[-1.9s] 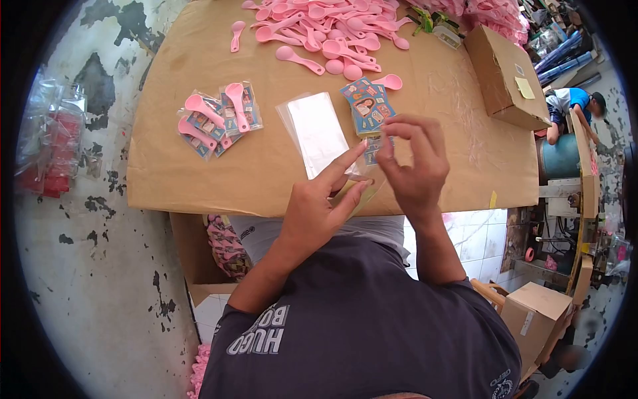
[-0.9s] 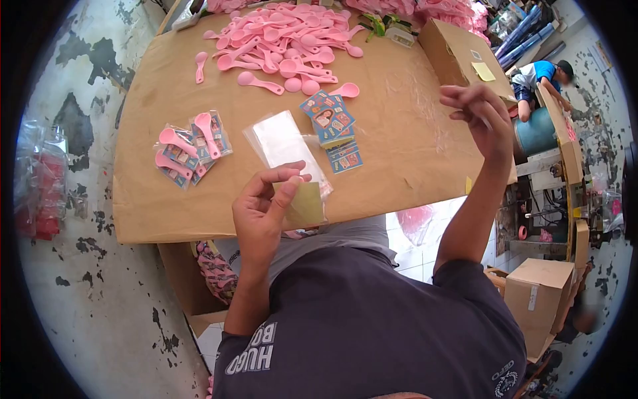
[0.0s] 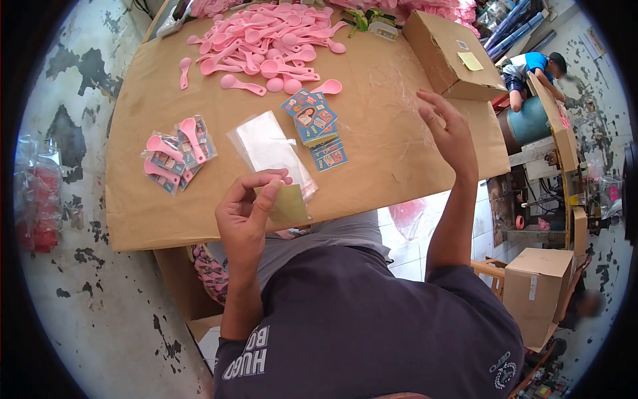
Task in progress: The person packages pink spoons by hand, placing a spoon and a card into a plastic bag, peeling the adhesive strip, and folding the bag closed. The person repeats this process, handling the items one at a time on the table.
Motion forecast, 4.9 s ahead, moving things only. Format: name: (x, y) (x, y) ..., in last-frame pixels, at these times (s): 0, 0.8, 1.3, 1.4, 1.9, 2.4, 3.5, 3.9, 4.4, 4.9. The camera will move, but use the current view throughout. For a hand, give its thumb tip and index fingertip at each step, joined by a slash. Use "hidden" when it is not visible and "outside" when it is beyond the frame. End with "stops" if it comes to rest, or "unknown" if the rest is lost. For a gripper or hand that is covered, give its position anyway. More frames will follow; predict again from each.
clear packet with pink spoon and card: (287, 201) (288, 204) (285, 203) (286, 203) (291, 194) (297, 193) (306, 195) (208, 168) (183, 162) (183, 162)
clear plastic bag: hidden hidden hidden hidden hidden hidden hidden (268, 164) (268, 164) (267, 178)
left hand: (273, 182)/(277, 175) (273, 184)/(278, 178) (267, 184)/(273, 178) (269, 183)/(272, 176) (277, 177)/(279, 170) (276, 185)/(281, 172) (294, 203)/(289, 176) (199, 180)/(191, 159) (217, 180)/(217, 162) (266, 176)/(277, 179)
right hand: (428, 100)/(421, 96) (359, 130)/(346, 121) (409, 93)/(414, 73) (417, 91)/(418, 72) (340, 161)/(332, 151) (307, 174)/(302, 168) (311, 191)/(311, 157) (294, 188)/(292, 162) (291, 179)/(295, 172) (283, 200)/(280, 191)

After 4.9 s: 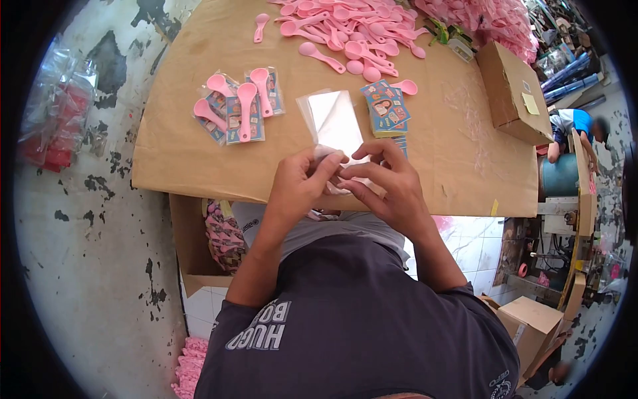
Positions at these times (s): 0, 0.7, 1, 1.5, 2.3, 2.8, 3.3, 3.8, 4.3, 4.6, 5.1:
clear plastic bag: (334, 155) (310, 148) (301, 131) (300, 135) (312, 139) (321, 166) (318, 159) (258, 165) (276, 182) (264, 168) (258, 151)
blue illustrated card with olive back: (386, 104) (393, 95) (395, 107) (346, 155) (316, 143) (312, 163) (303, 148) (249, 161) (271, 178) (258, 165) (250, 148)
left hand: (338, 152)/(343, 158) (317, 146)/(319, 140) (308, 134)/(312, 127) (313, 136)/(317, 123) (331, 147)/(325, 118) (302, 133)/(288, 91) (315, 132)/(318, 101) (231, 138)/(247, 117) (265, 162)/(279, 140) (249, 149)/(262, 126) (219, 141)/(235, 105)
right hand: (350, 180)/(351, 171) (403, 104)/(408, 105) (411, 119)/(407, 115) (365, 161)/(362, 157) (343, 145)/(347, 139) (334, 165)/(335, 164) (331, 167)/(352, 154) (386, 67)/(387, 66) (382, 66)/(383, 61) (397, 59)/(404, 53) (352, 183)/(353, 173)

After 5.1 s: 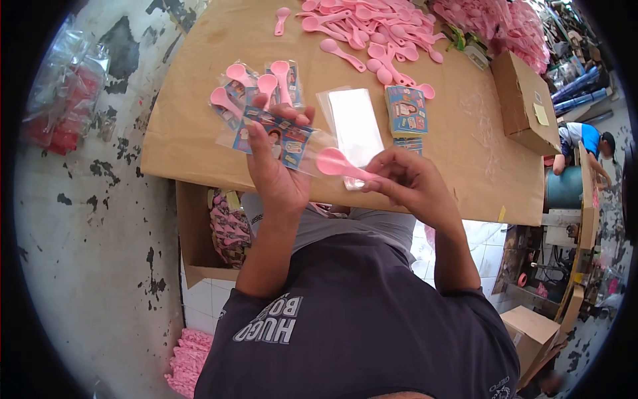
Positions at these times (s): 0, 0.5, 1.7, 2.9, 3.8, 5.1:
clear plastic bag: (281, 142) (330, 151) (348, 170) (370, 210) (381, 168) (378, 169)
blue illustrated card with olive back: (273, 138) (320, 143) (339, 153) (367, 212) (374, 180) (375, 173)
pink plastic spoon: (345, 168) (329, 150) (338, 149) hidden hidden hidden
left hand: (243, 127)/(260, 93) (295, 118)/(320, 100) (338, 122)/(369, 115) (364, 179)/(372, 163) (381, 151)/(373, 117) (374, 146)/(373, 135)
right hand: (372, 180)/(372, 170) (367, 179)/(366, 163) (379, 167)/(360, 156) (375, 195)/(389, 151) (409, 136)/(417, 118) (455, 143)/(449, 142)

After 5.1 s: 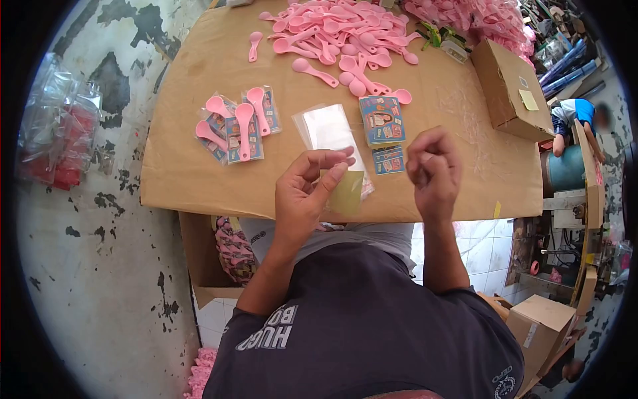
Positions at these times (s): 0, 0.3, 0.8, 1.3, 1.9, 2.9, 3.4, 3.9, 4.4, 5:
clear plastic bag: (345, 189) (345, 186) (355, 187) (358, 194) (357, 198) (257, 126) stops
blue illustrated card with olive back: (345, 192) (345, 189) (355, 189) (358, 196) (357, 199) (259, 128) stops
clear plastic bag: hidden hidden hidden hidden hidden (337, 155) (337, 155) (332, 159) (304, 133) (289, 136)
left hand: (341, 165)/(341, 153) (338, 167)/(340, 154) (342, 166)/(345, 154) (333, 179)/(338, 173) (339, 168)/(335, 150) (228, 145)/(236, 125) (265, 145)/(265, 129) (333, 159)/(343, 162) (328, 161)/(329, 154) (307, 159)/(310, 150)
right hand: (426, 149)/(420, 149) (361, 169)/(358, 161) (380, 161)/(372, 157) (385, 168)/(376, 172) (377, 178)/(382, 158) (352, 181)/(359, 164) (361, 167)/(366, 163) (351, 185)/(354, 175) (366, 181)/(365, 158) (429, 171)/(423, 156)

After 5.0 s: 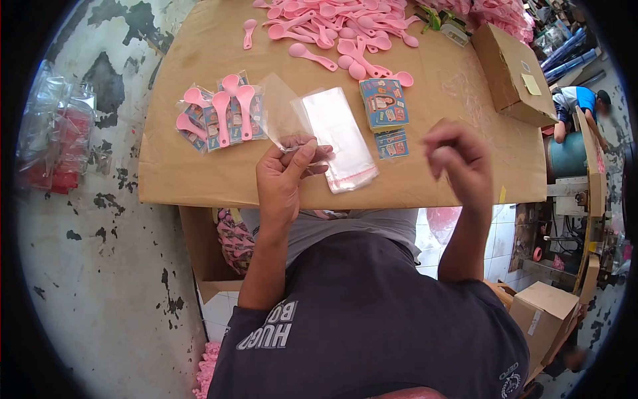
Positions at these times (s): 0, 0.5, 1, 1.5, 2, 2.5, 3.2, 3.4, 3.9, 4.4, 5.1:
clear plastic bag: (288, 122) (292, 129) (286, 126) (293, 132) (314, 145) (328, 144) (351, 170) (352, 170) (324, 164) (275, 159) (279, 158)
blue illustrated card with olive back: (384, 102) (384, 102) (407, 101) (351, 146) (354, 159) (336, 147) (343, 168) (344, 168) (312, 156) (271, 155) (276, 154)
left hand: (307, 144)/(311, 136) (311, 144)/(313, 135) (299, 139)/(303, 129) (310, 140)/(312, 128) (331, 143)/(331, 128) (347, 155)/(346, 137) (325, 138)/(301, 93) (323, 142)/(309, 98) (320, 143)/(327, 115) (259, 134)/(271, 120) (268, 133)/(280, 119)
right hand: (436, 154)/(429, 138) (396, 105)/(416, 110) (416, 109)/(417, 106) (360, 156)/(357, 154) (374, 160)/(371, 153) (368, 153)/(369, 144) (355, 169)/(359, 165) (354, 168)/(362, 168) (340, 163)/(361, 149) (382, 68)/(385, 64) (384, 60)/(392, 56)

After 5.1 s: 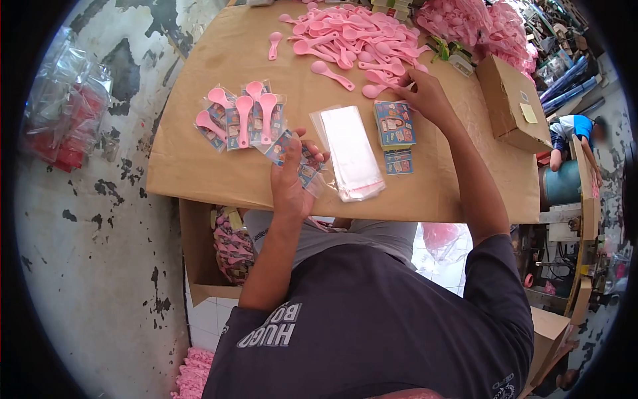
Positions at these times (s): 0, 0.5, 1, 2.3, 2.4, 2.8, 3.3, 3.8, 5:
clear plastic bag: (298, 164) (281, 165) (334, 170) (390, 183) (381, 175) (363, 186) (373, 195) stops
blue illustrated card with olive back: (294, 160) (278, 162) (326, 164) (370, 178) (381, 176) (362, 194) (371, 205) (366, 196) (371, 195)
pink plastic spoon: hidden (382, 154) (341, 175) (369, 172) (380, 174) (361, 197) (363, 197) (365, 197) (372, 196)
left hand: (292, 138)/(302, 127) (265, 146)/(275, 129) (310, 145)/(328, 128) (332, 145)/(353, 135) (350, 153)/(360, 132) (367, 176)/(367, 152) (376, 191)/(376, 147) (367, 176)/(365, 156) (340, 151)/(354, 149)
right hand: (397, 84)/(405, 81) (403, 169)/(398, 161) (374, 200)/(369, 184) (386, 185)/(388, 164) (393, 172)/(395, 153) (388, 167)/(402, 141) (392, 154)/(395, 143) (468, 133)/(473, 130) (385, 179)/(382, 174)

